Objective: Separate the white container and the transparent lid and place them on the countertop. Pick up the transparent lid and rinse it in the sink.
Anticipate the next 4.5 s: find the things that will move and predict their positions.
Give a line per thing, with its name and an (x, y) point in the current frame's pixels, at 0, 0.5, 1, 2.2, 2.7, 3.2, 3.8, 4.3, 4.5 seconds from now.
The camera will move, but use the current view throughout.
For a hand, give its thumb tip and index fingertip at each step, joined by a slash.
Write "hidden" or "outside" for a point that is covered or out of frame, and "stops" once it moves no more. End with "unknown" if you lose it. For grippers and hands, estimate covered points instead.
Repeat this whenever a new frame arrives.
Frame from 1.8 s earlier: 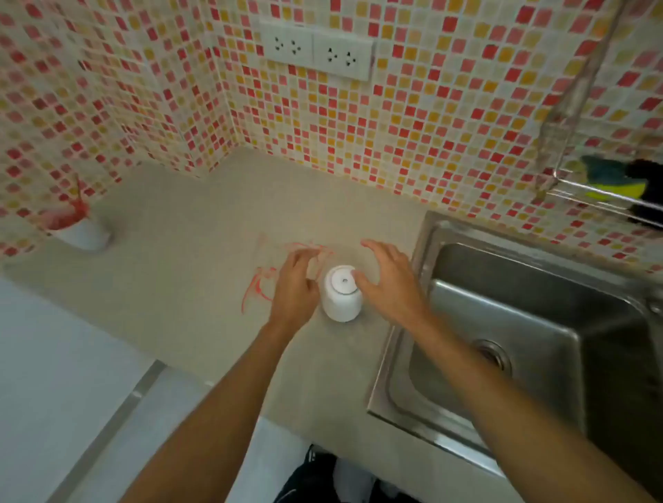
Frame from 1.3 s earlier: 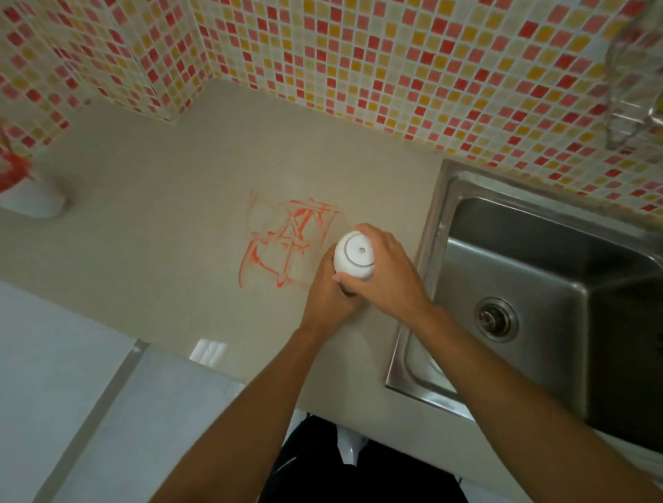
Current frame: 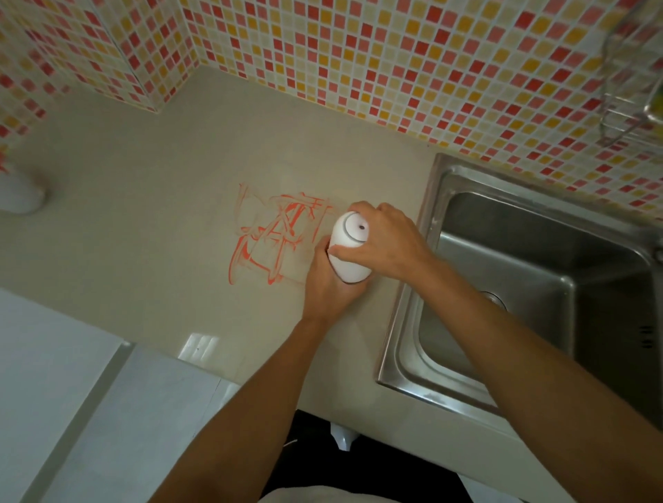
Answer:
white cylindrical container: (350, 247) (355, 254) (386, 211) (376, 231) stops
transparent cup-shaped lid: (339, 277) (351, 286) (345, 245) (328, 259) (466, 330) (502, 343) (515, 336) (641, 289) outside
left hand: (378, 270)/(338, 234) (375, 282)/(343, 240) (363, 266)/(338, 227) (358, 283)/(316, 240) (481, 367)/(468, 314) (501, 366)/(503, 319) (494, 343)/(525, 318) (638, 313)/(632, 264) outside
right hand: (331, 250)/(348, 208) (347, 267)/(340, 220) (389, 218)/(399, 169) (371, 270)/(410, 221) (529, 388)/(539, 366) (549, 393)/(558, 380) (551, 395)/(555, 379) outside outside

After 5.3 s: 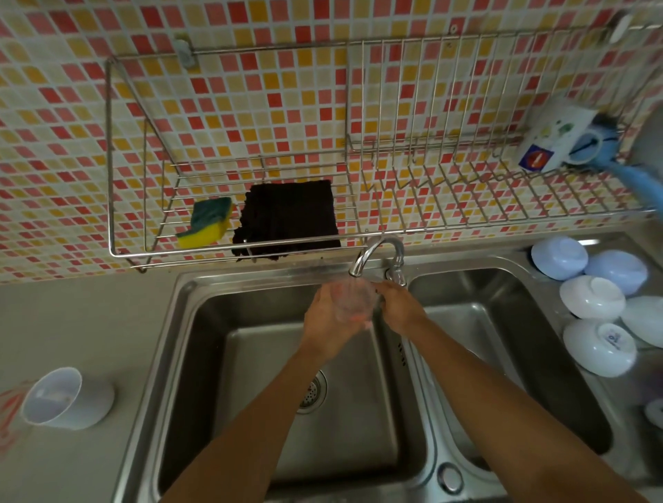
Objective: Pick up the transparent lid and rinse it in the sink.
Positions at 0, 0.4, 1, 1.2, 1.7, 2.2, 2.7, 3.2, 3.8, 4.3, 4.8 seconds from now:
transparent cup-shaped lid: (352, 301) (348, 299) (352, 304) (346, 307) (339, 307) (346, 306) (324, 357) (307, 391) (277, 384) (235, 391) (175, 348)
left hand: (372, 324)/(345, 286) (372, 322)/(344, 284) (374, 331)/(346, 290) (368, 334)/(342, 294) (363, 328)/(332, 294) (368, 333)/(350, 291) (341, 376)/(317, 335) (315, 419)/(297, 374) (298, 394)/(270, 354) (260, 418)/(227, 367) (195, 376)/(162, 322)
right hand: (378, 305)/(367, 290) (379, 308)/(371, 294) (396, 277)/(394, 278) (410, 280)/(406, 278) (405, 307)/(406, 294) (414, 386)/(405, 342) (408, 379)/(399, 345) (408, 384)/(399, 346) (405, 372)/(393, 332) (323, 368)/(324, 340) (183, 219)/(188, 211)

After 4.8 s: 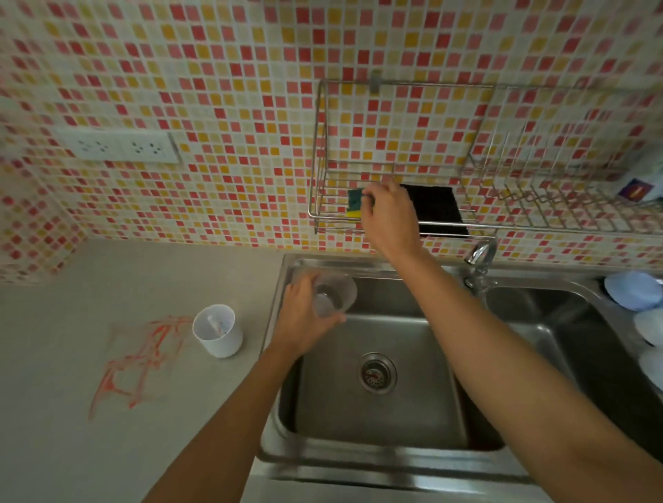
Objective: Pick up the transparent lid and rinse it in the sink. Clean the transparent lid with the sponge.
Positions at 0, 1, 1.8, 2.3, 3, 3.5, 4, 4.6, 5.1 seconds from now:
transparent cup-shaped lid: (334, 294) (348, 301) (386, 310) (383, 309) (387, 305) (373, 298) (370, 289) (381, 293) (382, 295)
yellow and green sponge: (356, 203) (398, 289) (385, 324) (387, 316) (391, 323) (381, 317) (374, 302) (379, 298) (378, 299)
left hand: (347, 317)/(325, 273) (351, 324)/(344, 277) (385, 330)/(383, 285) (381, 328)/(383, 284) (381, 327)/(387, 284) (372, 322)/(371, 279) (383, 320)/(364, 269) (385, 313)/(383, 271) (377, 323)/(384, 280)
right hand: (367, 195)/(365, 192) (402, 279)/(405, 261) (395, 333)/(387, 328) (404, 327)/(393, 321) (397, 327)/(382, 316) (388, 325)/(374, 306) (395, 317)/(379, 304) (398, 314)/(380, 302) (401, 317)/(387, 308)

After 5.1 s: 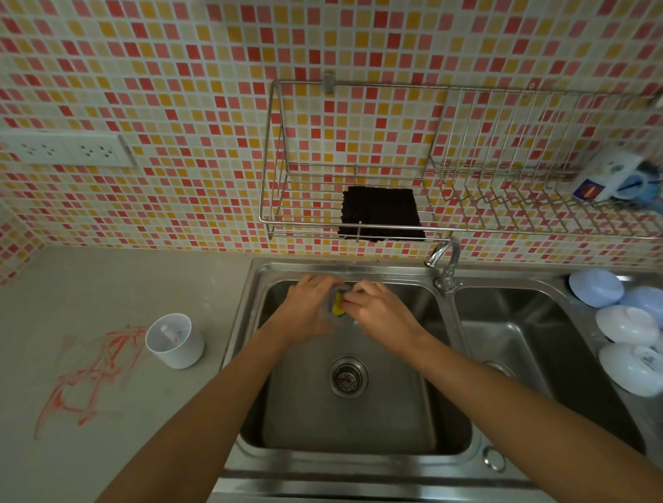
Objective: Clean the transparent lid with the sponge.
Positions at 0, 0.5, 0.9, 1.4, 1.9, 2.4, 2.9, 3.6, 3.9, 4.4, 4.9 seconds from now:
transparent cup-shaped lid: (340, 301) (334, 282) (330, 285) (337, 300) (340, 298) (340, 296) (334, 301) (330, 296) (339, 297) (334, 299) (331, 284)
left hand: (334, 329)/(343, 285) (340, 311)/(327, 255) (338, 312)/(317, 269) (341, 324)/(336, 278) (341, 322)/(338, 278) (341, 318)/(340, 273) (334, 326)/(339, 276) (332, 316)/(329, 274) (336, 321)/(335, 276) (334, 326)/(337, 279) (340, 313)/(322, 256)
right hand: (359, 322)/(345, 314) (356, 314)/(341, 300) (338, 309)/(330, 291) (358, 319)/(341, 310) (366, 310)/(351, 300) (362, 312)/(347, 300) (359, 322)/(344, 313) (347, 321)/(327, 309) (357, 314)/(340, 300) (362, 314)/(343, 304) (350, 300)/(342, 294)

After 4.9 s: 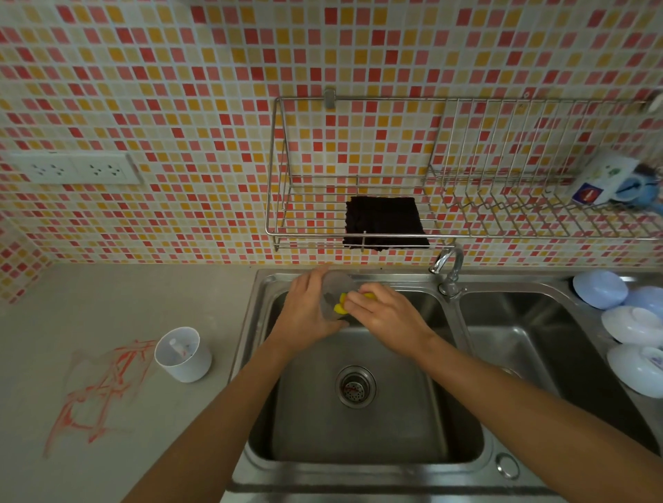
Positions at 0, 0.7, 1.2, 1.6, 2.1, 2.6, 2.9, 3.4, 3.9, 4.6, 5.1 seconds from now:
transparent cup-shaped lid: (338, 294) (340, 308) (337, 308) (335, 294) (337, 301) (343, 307) (334, 305) (334, 308) (324, 309) (324, 314) (308, 314)
yellow and green sponge: (345, 304) (342, 301) (345, 313) (343, 305) (341, 300) (344, 304) (334, 321) (339, 331) (333, 317) (334, 313) (323, 334)
left hand: (348, 322)/(328, 266) (342, 334)/(339, 286) (338, 335)/(339, 284) (348, 324)/(330, 270) (344, 322)/(341, 277) (347, 328)/(350, 281) (339, 328)/(338, 282) (336, 334)/(338, 288) (337, 335)/(326, 289) (329, 342)/(327, 292) (312, 339)/(309, 293)
right hand: (357, 309)/(349, 303) (359, 312)/(348, 308) (363, 321)/(345, 316) (357, 314)/(346, 307) (358, 311)/(348, 304) (358, 313)/(348, 310) (348, 323)/(332, 316) (346, 332)/(333, 322) (356, 323)/(336, 320) (360, 332)/(335, 317) (329, 332)/(317, 326)

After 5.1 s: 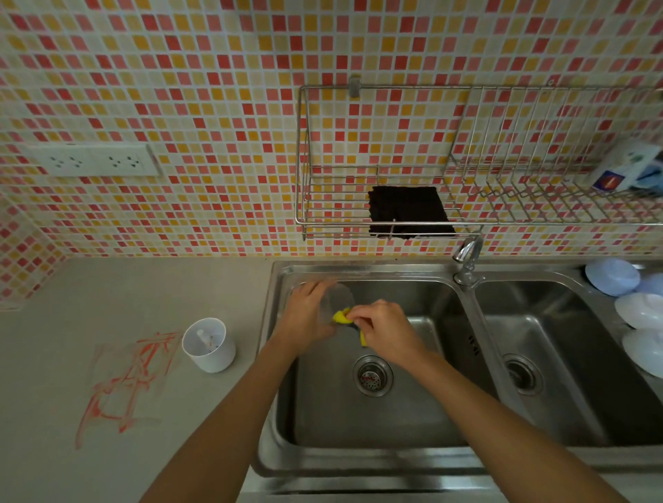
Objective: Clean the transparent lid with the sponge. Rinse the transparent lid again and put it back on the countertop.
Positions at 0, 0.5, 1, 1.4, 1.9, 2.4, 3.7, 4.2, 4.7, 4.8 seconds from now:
transparent cup-shaped lid: (336, 303) (318, 293) (323, 288) (375, 296) (450, 284) (448, 279) (449, 294) (451, 295) (413, 318) (402, 334)
yellow and green sponge: (350, 323) (362, 200) (339, 211) (348, 214) stops
chrome tap handle: (466, 279) (466, 279) (466, 279) (469, 276) (473, 272) (470, 281) (471, 280) (479, 274) stops
left hand: (340, 327)/(336, 282) (327, 315)/(314, 269) (334, 311)/(318, 264) (389, 318)/(370, 276) (464, 305)/(442, 268) (468, 291)/(442, 263) (467, 313)/(443, 282) (471, 315)/(447, 281) (428, 340)/(406, 302) (416, 357)/(397, 316)
right hand: (358, 319)/(346, 314) (369, 188)/(368, 181) (353, 197)/(348, 203) (459, 271)/(454, 263) (469, 295)/(466, 272) (461, 293)/(450, 283) (452, 290)/(456, 294) (485, 275)/(480, 276) (474, 313)/(473, 309) (452, 346)/(452, 341)

